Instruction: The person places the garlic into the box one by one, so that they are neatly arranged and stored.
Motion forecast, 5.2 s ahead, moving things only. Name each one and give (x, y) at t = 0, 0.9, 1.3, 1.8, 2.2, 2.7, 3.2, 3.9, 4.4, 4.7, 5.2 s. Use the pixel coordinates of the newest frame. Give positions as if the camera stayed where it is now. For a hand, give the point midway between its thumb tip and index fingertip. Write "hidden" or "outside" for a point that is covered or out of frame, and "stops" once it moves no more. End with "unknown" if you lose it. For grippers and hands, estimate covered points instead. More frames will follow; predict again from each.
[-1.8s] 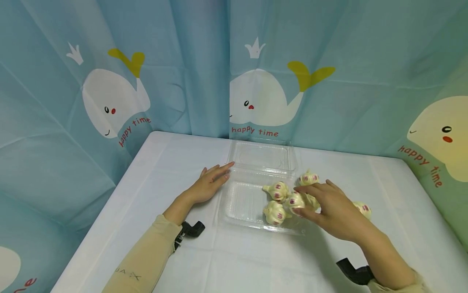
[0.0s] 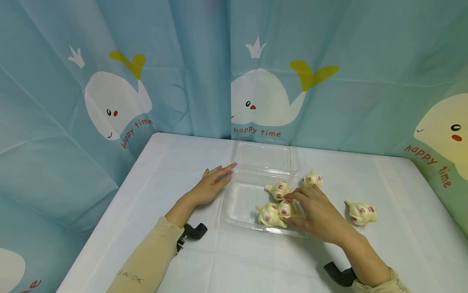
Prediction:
right hand: (295, 210) (298, 199) (308, 194) (329, 193) (339, 194) (352, 199) (360, 206) (365, 211) stops

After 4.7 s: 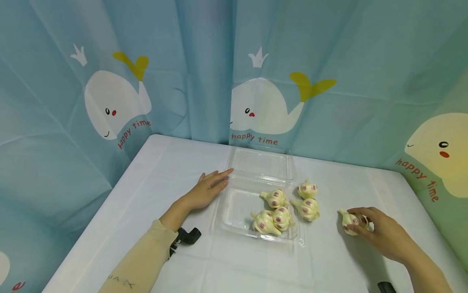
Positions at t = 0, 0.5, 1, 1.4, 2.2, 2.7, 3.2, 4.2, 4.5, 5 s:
white garlic bulb with purple marks: (354, 223) (353, 218) (350, 213) (347, 208) (327, 201) (314, 199) (304, 199) (286, 200) (280, 198) (275, 197)
right hand: (355, 219) (356, 217) (352, 210) (350, 207) (329, 201) (316, 199) (306, 199) (292, 200) (286, 201) (280, 200)

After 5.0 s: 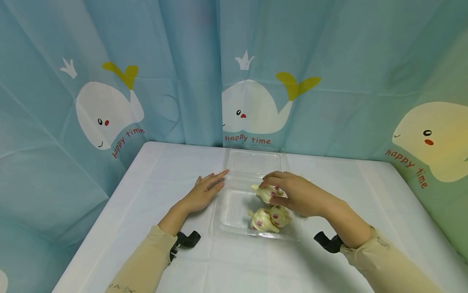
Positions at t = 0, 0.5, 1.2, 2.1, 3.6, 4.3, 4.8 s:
white garlic bulb with purple marks: (269, 194) (264, 195) (258, 198) stops
right hand: (275, 197) (271, 199) (266, 197) (267, 199) (277, 188) (295, 176) (305, 174)

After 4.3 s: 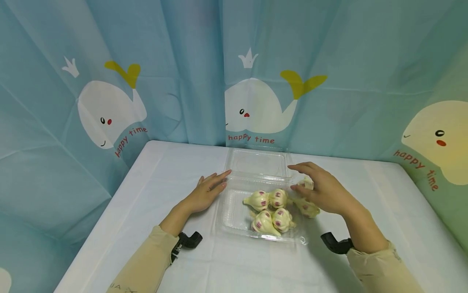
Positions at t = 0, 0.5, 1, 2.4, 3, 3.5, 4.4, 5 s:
white garlic bulb with purple marks: (306, 186) (306, 186) (306, 186) (307, 185) (309, 183) (311, 180) (313, 175) (311, 173)
right hand: (300, 177) (310, 175) (317, 175) (314, 180) (316, 178) (319, 176) (322, 173) (320, 171)

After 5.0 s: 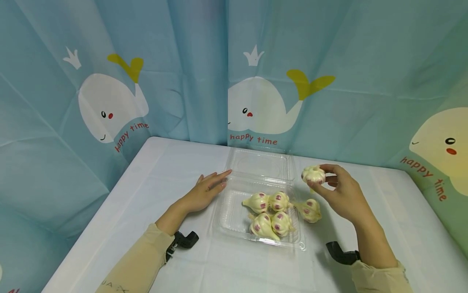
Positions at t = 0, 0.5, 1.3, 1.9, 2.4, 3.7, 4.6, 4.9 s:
white garlic bulb with purple marks: (314, 177) (311, 175) (304, 176) (299, 178) (292, 182) (262, 194) (247, 198) (242, 200)
right hand: (323, 175) (320, 174) (312, 177) (307, 180) (302, 184) (272, 194) (256, 198) (251, 200)

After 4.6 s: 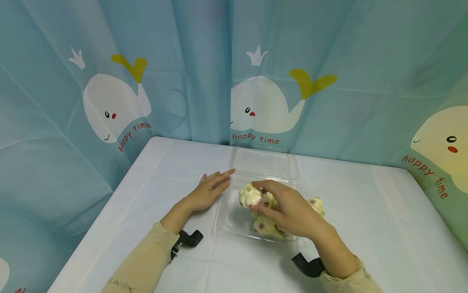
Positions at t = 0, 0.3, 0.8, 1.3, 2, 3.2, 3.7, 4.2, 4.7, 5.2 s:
white garlic bulb with purple marks: (251, 196) (246, 198) (241, 203) (239, 208) (239, 213) (237, 217) stops
right hand: (260, 196) (255, 198) (250, 203) (247, 208) (246, 213) (248, 215) (248, 215) (251, 210) (251, 208) (257, 203)

